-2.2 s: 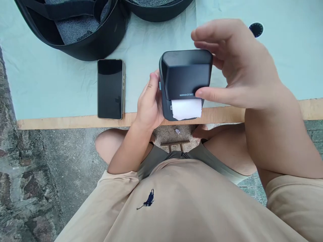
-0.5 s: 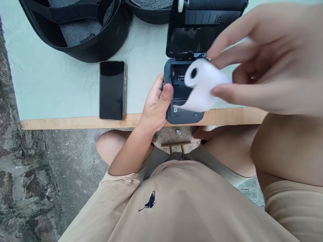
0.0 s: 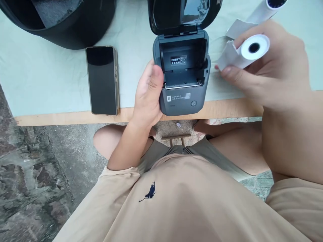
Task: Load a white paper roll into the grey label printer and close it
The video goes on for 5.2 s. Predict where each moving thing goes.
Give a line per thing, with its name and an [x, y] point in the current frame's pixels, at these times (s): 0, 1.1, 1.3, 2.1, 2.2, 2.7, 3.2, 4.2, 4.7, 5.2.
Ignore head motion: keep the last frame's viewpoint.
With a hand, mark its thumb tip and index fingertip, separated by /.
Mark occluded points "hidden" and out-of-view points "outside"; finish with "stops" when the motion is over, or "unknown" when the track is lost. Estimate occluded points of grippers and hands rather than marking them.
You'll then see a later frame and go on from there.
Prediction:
white paper roll with narrow core: [244, 53] [222, 67] stops
white paper roll with wide black core: [262, 11] [257, 17] [279, 10] [244, 34] [235, 40] [195, 62] [197, 63] [180, 72] [181, 72] [183, 78]
left hand: [155, 58]/[176, 46] [145, 59]/[172, 39] [155, 58]/[169, 45] [158, 60]/[185, 54] [161, 59]/[187, 50] [162, 61]/[183, 51] [168, 60]/[182, 51] [172, 70]/[174, 55] [174, 79]/[169, 56] [179, 94]/[172, 59]
right hand: [222, 76]/[224, 54] [255, 21]/outside outside unknown

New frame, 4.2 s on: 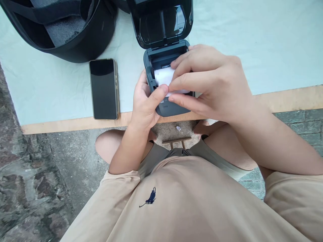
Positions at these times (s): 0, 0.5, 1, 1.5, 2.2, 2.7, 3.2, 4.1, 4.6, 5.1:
grey label printer: [168, 75] [168, 75] [171, 77] [169, 77] [174, 86] [171, 83] [166, 80] [171, 77] stops
white paper roll with wide black core: [168, 79] [170, 79] [173, 83] [177, 97] [178, 112] [175, 109] [171, 105] [171, 78] [176, 84] [204, 66]
left hand: [162, 77]/[164, 65] [164, 84]/[161, 66] [171, 97]/[163, 68] [171, 96]/[162, 73] [167, 90]/[169, 66] [137, 74]/[160, 66] [138, 72]/[154, 68] [144, 74]/[164, 71] [159, 79]/[165, 60] [139, 73]/[165, 70]
right hand: [173, 94]/[176, 95] [178, 90]/[175, 52] [191, 28]/outside [190, 80]/[179, 61] [188, 100]/[172, 69] [186, 93]/[172, 59] [181, 99]/[168, 51] [192, 51]/[181, 43] [182, 81]/[181, 73] unknown

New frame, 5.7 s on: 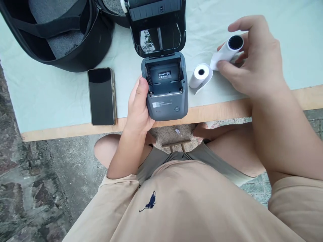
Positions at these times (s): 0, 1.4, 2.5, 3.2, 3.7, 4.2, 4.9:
grey label printer: [165, 82] [166, 85] [156, 80] [154, 79] [155, 79] [158, 78] [162, 86]
white paper roll with narrow core: [199, 77] [178, 64] [158, 82] [158, 83] [160, 85] [163, 88] [170, 110]
white paper roll with wide black core: [228, 52] hidden [217, 54] stops
left hand: [132, 77]/[158, 72] [146, 79]/[160, 68] [142, 86]/[150, 68] [152, 89]/[148, 72] [157, 96]/[149, 73] [161, 99]/[155, 78] [157, 102]/[153, 72]
right hand: [225, 66]/[229, 28] [190, 79]/[178, 54] [164, 97]/[162, 96] [169, 96]/[163, 50] [170, 99]/[166, 39] [173, 56]/[156, 28] [168, 91]/[163, 51]

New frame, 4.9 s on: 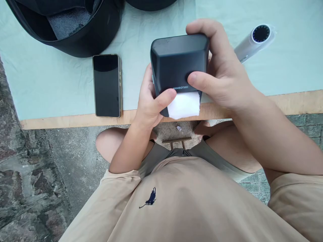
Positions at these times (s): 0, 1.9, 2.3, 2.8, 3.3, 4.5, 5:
grey label printer: [179, 75] [181, 72] [180, 71] [184, 73] [173, 68] stops
white paper roll with narrow core: [184, 104] [182, 74] [181, 73] [186, 78] [261, 13] [210, 56] [210, 56]
white paper roll with wide black core: [254, 42] [254, 42] [254, 42] [254, 42] hidden [253, 43] [238, 38]
left hand: [173, 92]/[169, 59] [154, 68]/[174, 65] [150, 68]/[174, 69] [161, 71]/[178, 59] [134, 65]/[172, 58] [130, 63]/[174, 56] [133, 62]/[174, 57]

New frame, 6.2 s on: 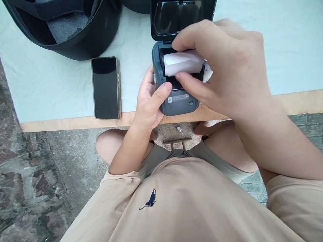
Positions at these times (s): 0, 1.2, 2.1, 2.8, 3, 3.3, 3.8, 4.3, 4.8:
grey label printer: [178, 74] [177, 76] [167, 70] [173, 71] [175, 72] [171, 69] [172, 74] [176, 79] [176, 80]
white paper roll with wide black core: [183, 63] [180, 70] [169, 74] [174, 82] [176, 83] [174, 87] [178, 100] [178, 110] [179, 109]
left hand: [169, 80]/[169, 63] [162, 79]/[169, 65] [163, 82]/[160, 66] [174, 96]/[164, 68] [176, 97]/[167, 67] [172, 93]/[164, 70] [176, 91]/[167, 68] [155, 97]/[163, 66] [166, 86]/[172, 68]
right hand: [187, 77]/[177, 54] [184, 77]/[181, 79] [179, 91]/[176, 52] [191, 74]/outside [205, 19]/[187, 2] [195, 70]/[178, 44] [193, 86]/[180, 67] [187, 90]/[181, 39] [183, 93]/[179, 40]

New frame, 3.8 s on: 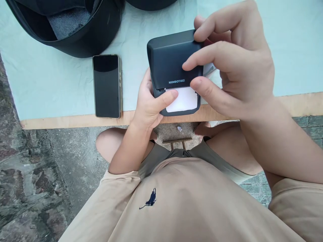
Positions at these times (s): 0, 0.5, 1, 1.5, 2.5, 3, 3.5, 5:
grey label printer: [175, 73] [179, 77] [180, 78] [178, 76] [182, 76] [187, 75] [180, 72] [183, 73]
white paper roll with wide black core: [181, 99] [180, 109] [181, 109] [178, 108] [181, 105] [186, 81] [182, 73] hidden
left hand: [179, 90]/[170, 66] [158, 96]/[166, 64] [170, 84]/[175, 66] [135, 66]/[175, 63] [144, 65]/[177, 65] [160, 73]/[179, 64] [154, 66]/[177, 58] [150, 72]/[176, 65]
right hand: [197, 85]/[184, 65] [192, 89]/[187, 36] [187, 92]/[185, 36] [188, 94]/[185, 26] [195, 94]/[184, 41] unknown

